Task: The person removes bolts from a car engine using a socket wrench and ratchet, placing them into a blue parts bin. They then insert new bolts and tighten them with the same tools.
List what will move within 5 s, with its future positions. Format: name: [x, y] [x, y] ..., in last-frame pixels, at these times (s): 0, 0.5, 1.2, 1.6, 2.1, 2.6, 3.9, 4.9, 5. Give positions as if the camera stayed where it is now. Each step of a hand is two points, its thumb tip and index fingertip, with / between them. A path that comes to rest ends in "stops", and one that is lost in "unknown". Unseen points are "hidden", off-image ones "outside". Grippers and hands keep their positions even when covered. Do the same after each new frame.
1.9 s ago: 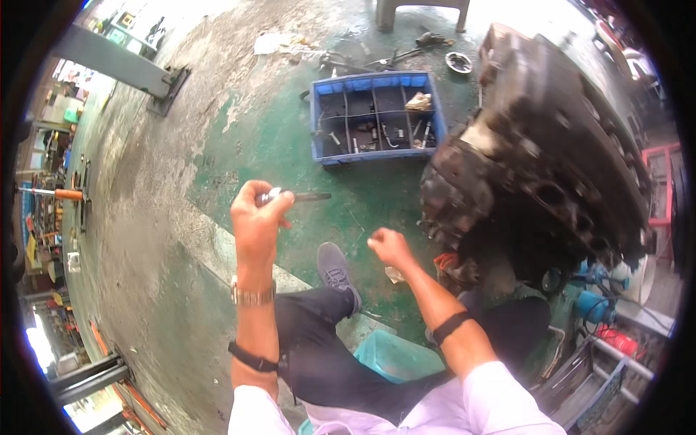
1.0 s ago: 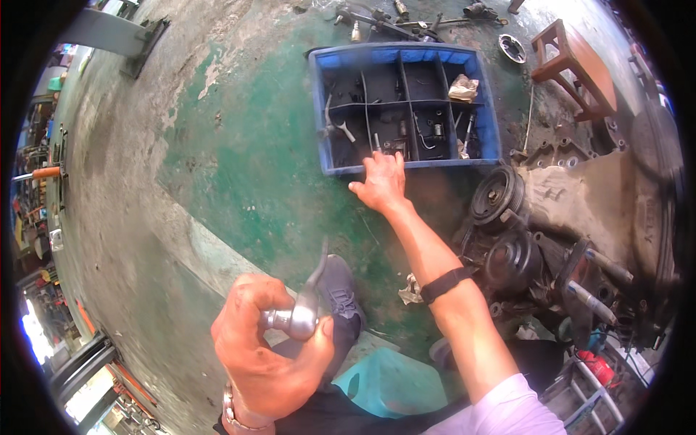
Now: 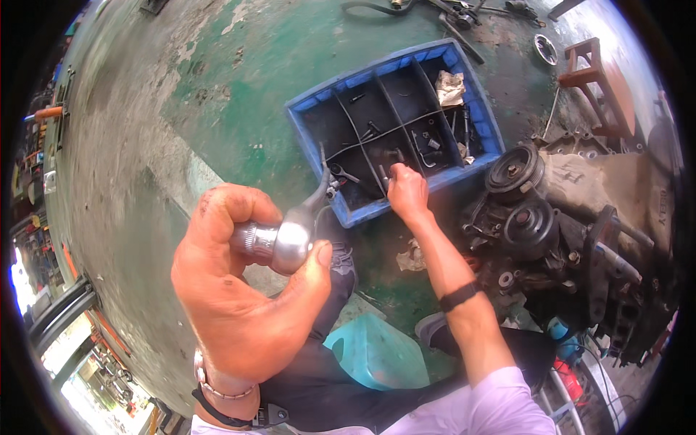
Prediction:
chrome ratchet wrench: [304, 217] [304, 215] [335, 209] [330, 179] [304, 130] [287, 140] [298, 144] [315, 145] [316, 145]
short chrome socket: [254, 241] [254, 242] [302, 209] [302, 178] [277, 126] [252, 126] [256, 128] [275, 126] [276, 126]
long chrome deep socket: [384, 174] [402, 198] [428, 236] [465, 373] [538, 394] [575, 353] [578, 341] [588, 322] [588, 322]
left hand: [310, 257]/[275, 221] [317, 262]/[271, 220] [351, 215]/[321, 200] [344, 183]/[313, 173] [313, 137]/[289, 126] [289, 129]/[270, 118] [297, 134]/[277, 122] [316, 135]/[295, 120] [317, 135]/[296, 120]
right hand: [394, 177]/[394, 171] [387, 176]/[390, 174] [443, 220]/[426, 219] [465, 344]/[467, 329] [533, 366]/[541, 357] [572, 329]/[572, 322] [584, 310]/[583, 302] [578, 301]/[576, 296] [578, 300]/[576, 296]

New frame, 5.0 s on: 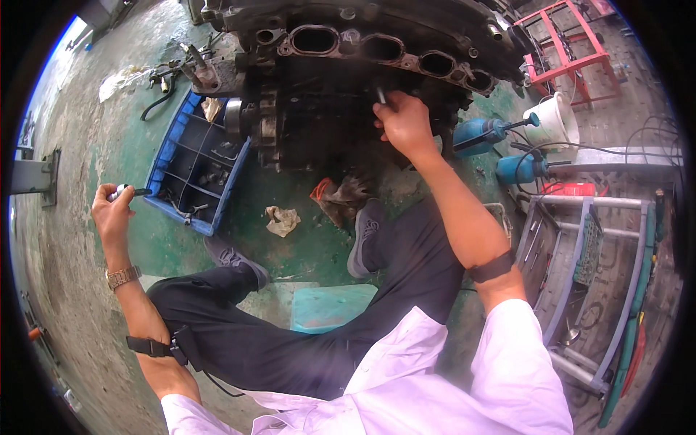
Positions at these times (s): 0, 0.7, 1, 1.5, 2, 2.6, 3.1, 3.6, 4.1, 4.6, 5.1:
chrome ratchet wrench: [133, 191] [136, 187] [136, 189] [136, 190] [138, 189] [139, 189] [137, 187] [139, 187] [139, 187] [141, 184] [162, 176]
short chrome socket: [113, 195] [116, 190] [116, 192] [117, 193] [118, 191] [119, 191] [121, 189] [121, 189] [122, 190] [129, 188] [142, 184]
long chrome deep socket: [382, 98] [387, 113] [383, 113] [384, 126] [396, 103] [387, 104] [382, 112] [379, 108] [381, 97] [380, 112] [380, 112]
left hand: [128, 186]/[121, 188] [132, 181]/[125, 183] [132, 183]/[125, 185] [132, 184]/[124, 187] [134, 183]/[125, 186] [133, 183]/[125, 187] [135, 181]/[127, 185] [135, 181]/[127, 185] [135, 182]/[128, 185] [144, 183]/[136, 186] [159, 177]/[151, 173]
right hand: [376, 105]/[380, 106] [384, 93]/[376, 95] [382, 94]/[372, 97] [379, 121]/[387, 114] [412, 104]/[412, 110] [383, 104]/[381, 107] [372, 100]/[369, 107] [368, 101]/[370, 110] [369, 97]/[371, 107] [377, 93]/[375, 105] [379, 93]/[380, 104]

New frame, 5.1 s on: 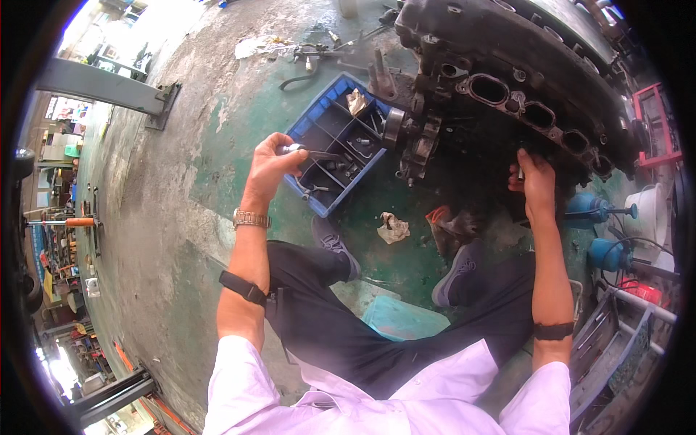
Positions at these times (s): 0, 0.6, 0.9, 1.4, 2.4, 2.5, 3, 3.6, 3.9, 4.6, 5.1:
chrome ratchet wrench: [307, 151] [337, 159] [335, 159] [431, 234] [474, 221] [484, 219] [494, 222] [466, 233] [502, 207] [467, 230] [456, 232]
short chrome socket: [284, 150] [312, 153] [310, 155] [412, 227] [466, 220] [475, 219] [486, 220] hidden hidden [349, 204] [353, 219]
left hand: [304, 151]/[295, 144] [333, 163]/[324, 151] [331, 164]/[321, 153] [433, 231]/[428, 224] [467, 215]/[467, 210] [477, 212]/[478, 208] [486, 214]/[488, 213] [473, 248]/[456, 242] [457, 280]/[444, 293] [339, 192]/[355, 198] [349, 205]/[349, 211]
right hand: [520, 148]/[517, 158] [523, 141]/[510, 153] [537, 162]/[525, 176] [430, 255]/[427, 230] [462, 235]/[456, 225] [472, 232]/[462, 220] [479, 235]/[474, 227] [462, 242]/[464, 231] [493, 212]/[493, 214] [463, 232]/[468, 228] [457, 240]/[459, 229]

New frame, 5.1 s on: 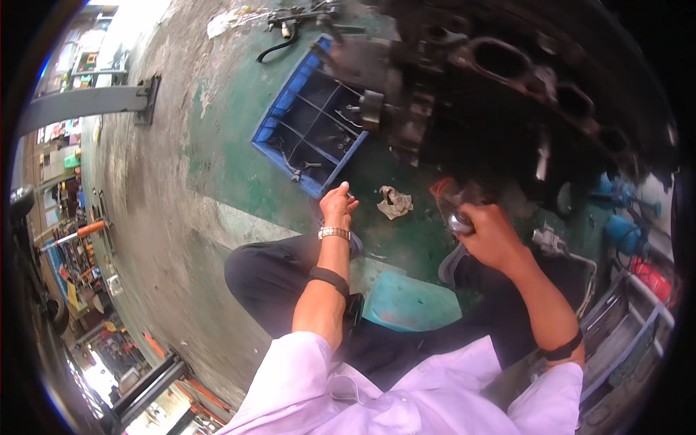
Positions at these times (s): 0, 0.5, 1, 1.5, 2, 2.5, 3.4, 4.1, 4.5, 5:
chrome ratchet wrench: [459, 222] [452, 218] [454, 221] [451, 212] [491, 217] [497, 209] [467, 208] [473, 226] [489, 216] [498, 214]
short chrome socket: [350, 196] [326, 183] [318, 183] hidden hidden hidden hidden hidden hidden hidden
left hand: [344, 181]/[345, 187] [330, 179]/[328, 182] [324, 181]/[321, 182] [290, 142]/[293, 145] [93, 243]/[100, 232] [331, 382]/[330, 366] [330, 395]/[329, 395] [239, 406]/[237, 402] [306, 228]/[318, 190] [134, 13]/[165, 1]
right hand: [460, 232]/[463, 219] [451, 227]/[451, 214] [453, 230]/[451, 215] [449, 222]/[448, 205] [480, 226]/[482, 212] [488, 219]/[493, 208] [462, 216]/[463, 199] [472, 235]/[474, 219] [484, 229]/[489, 214] [495, 231]/[501, 210]

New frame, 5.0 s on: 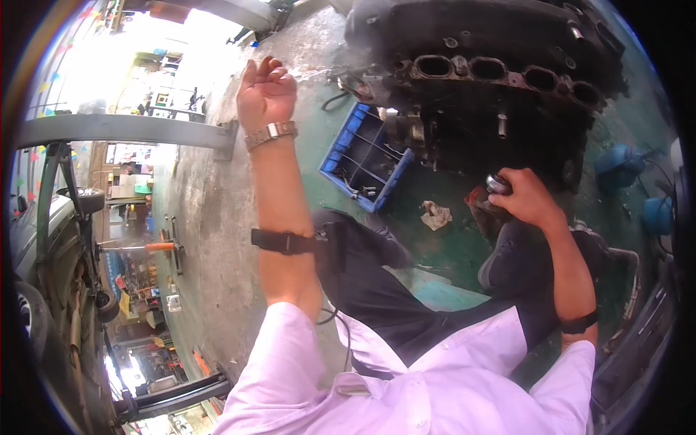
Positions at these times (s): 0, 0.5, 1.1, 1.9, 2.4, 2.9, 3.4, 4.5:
chrome ratchet wrench: [497, 186] [505, 179] [511, 163] [513, 160] [513, 161] [512, 161] [517, 155] [529, 147]
left hand: [248, 63]/[265, 60] [427, 117]/[429, 118] [487, 127]/[493, 138] [503, 132]/[501, 151] [503, 132]/[502, 151] [503, 133]/[503, 149] [502, 128]/[506, 145] [511, 132]/[509, 148]
right hand: [497, 200]/[501, 184] [510, 192]/[514, 174] [520, 174]/[519, 156] [521, 171]/[520, 151] [516, 170]/[519, 157] [515, 167]/[518, 157] [518, 161]/[519, 168] [533, 149]/[532, 168]

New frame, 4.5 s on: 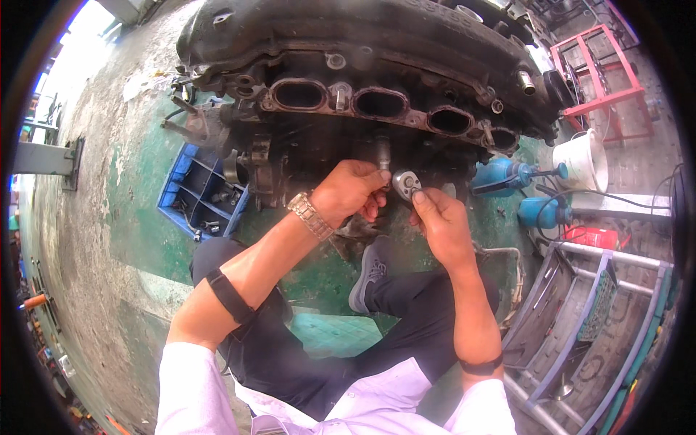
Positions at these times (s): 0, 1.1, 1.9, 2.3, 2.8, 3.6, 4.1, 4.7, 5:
chrome ratchet wrench: [411, 189] [398, 207] [398, 203] [397, 204] [392, 206] [387, 203] [407, 204] [403, 204] [399, 202]
right hand: [417, 194]/[413, 211] [401, 221]/[408, 200] [404, 211]/[407, 199] [406, 209]/[410, 206] [400, 214]/[401, 207] [388, 216]/[392, 208] [412, 208]/[419, 201] [405, 212]/[412, 203] [402, 211]/[411, 199]

